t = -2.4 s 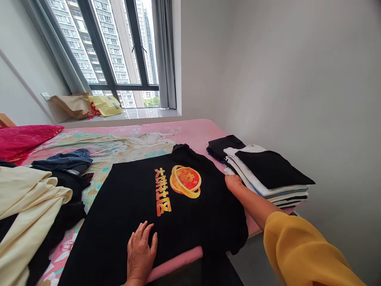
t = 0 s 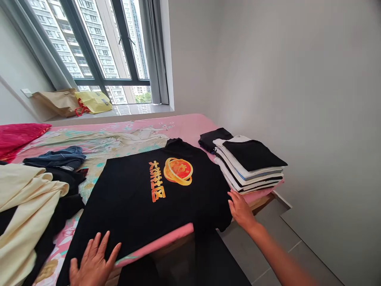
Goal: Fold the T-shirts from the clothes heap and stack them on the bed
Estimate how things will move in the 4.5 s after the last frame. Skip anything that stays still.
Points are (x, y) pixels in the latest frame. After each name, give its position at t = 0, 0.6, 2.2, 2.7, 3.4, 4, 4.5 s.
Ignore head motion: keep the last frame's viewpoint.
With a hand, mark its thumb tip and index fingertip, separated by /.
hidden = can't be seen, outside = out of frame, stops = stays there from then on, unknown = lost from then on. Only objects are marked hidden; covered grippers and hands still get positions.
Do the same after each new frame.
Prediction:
left hand: (112, 248)/(114, 229) outside (99, 203)/(94, 198) (137, 185)/(134, 178) (151, 180)/(153, 173) (135, 169)/(133, 164) (130, 166)/(124, 164)
right hand: (228, 200)/(226, 192) (238, 227)/(234, 213) unknown

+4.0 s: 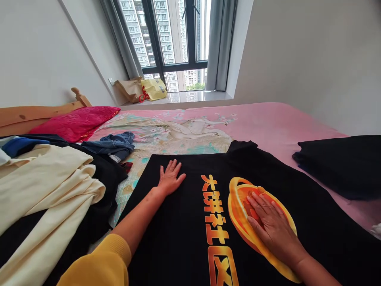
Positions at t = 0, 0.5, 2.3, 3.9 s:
black T-shirt with orange logo: (226, 234) (226, 234) (226, 234) (229, 252)
left hand: (184, 175)/(181, 165) (177, 169)/(171, 162) outside outside
right hand: (250, 219)/(248, 197) (250, 216)/(248, 196) outside unknown

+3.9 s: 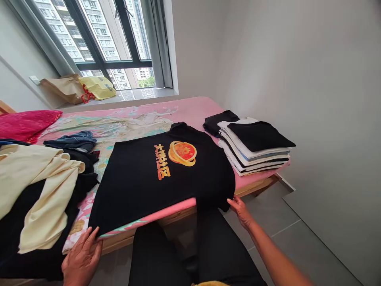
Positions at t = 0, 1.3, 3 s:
black T-shirt with orange logo: (167, 172) (167, 172) (166, 161)
left hand: (100, 242)/(98, 225) (100, 244)/(100, 228) (101, 177)/(101, 177)
right hand: (229, 199)/(227, 193) (230, 210)/(227, 206) (197, 131)/(196, 136)

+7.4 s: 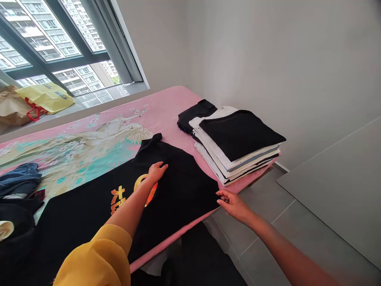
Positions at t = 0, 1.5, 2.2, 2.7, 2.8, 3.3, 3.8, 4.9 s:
black T-shirt with orange logo: (128, 208) (127, 204) (128, 218) (128, 218) (128, 218) (128, 218) (128, 218) hidden
left hand: (168, 164)/(169, 164) (175, 159)/(174, 162) (158, 220)/(168, 213) (97, 279)/(99, 258) (124, 271)/(127, 247) outside (87, 258)/(86, 243) unknown
right hand: (218, 200)/(215, 195) (216, 196)/(215, 196) (181, 214)/(172, 206) (193, 215)/(190, 200) (168, 234)/(163, 219) (167, 236)/(159, 223) (163, 234)/(154, 221) (161, 234)/(152, 215)

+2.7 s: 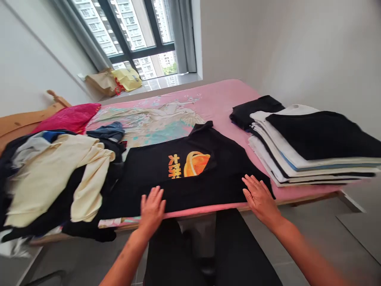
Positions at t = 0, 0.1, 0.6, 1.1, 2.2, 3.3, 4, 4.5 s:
left hand: (163, 202)/(164, 191) (181, 206)/(183, 192) (123, 204)/(122, 194) (157, 187)/(156, 179) unknown
right hand: (243, 191)/(240, 179) (218, 196)/(214, 184) (211, 199)/(206, 187) (210, 196)/(204, 184) (211, 194)/(205, 178) (226, 139)/(227, 139) (230, 135)/(232, 133) (229, 135)/(236, 134)

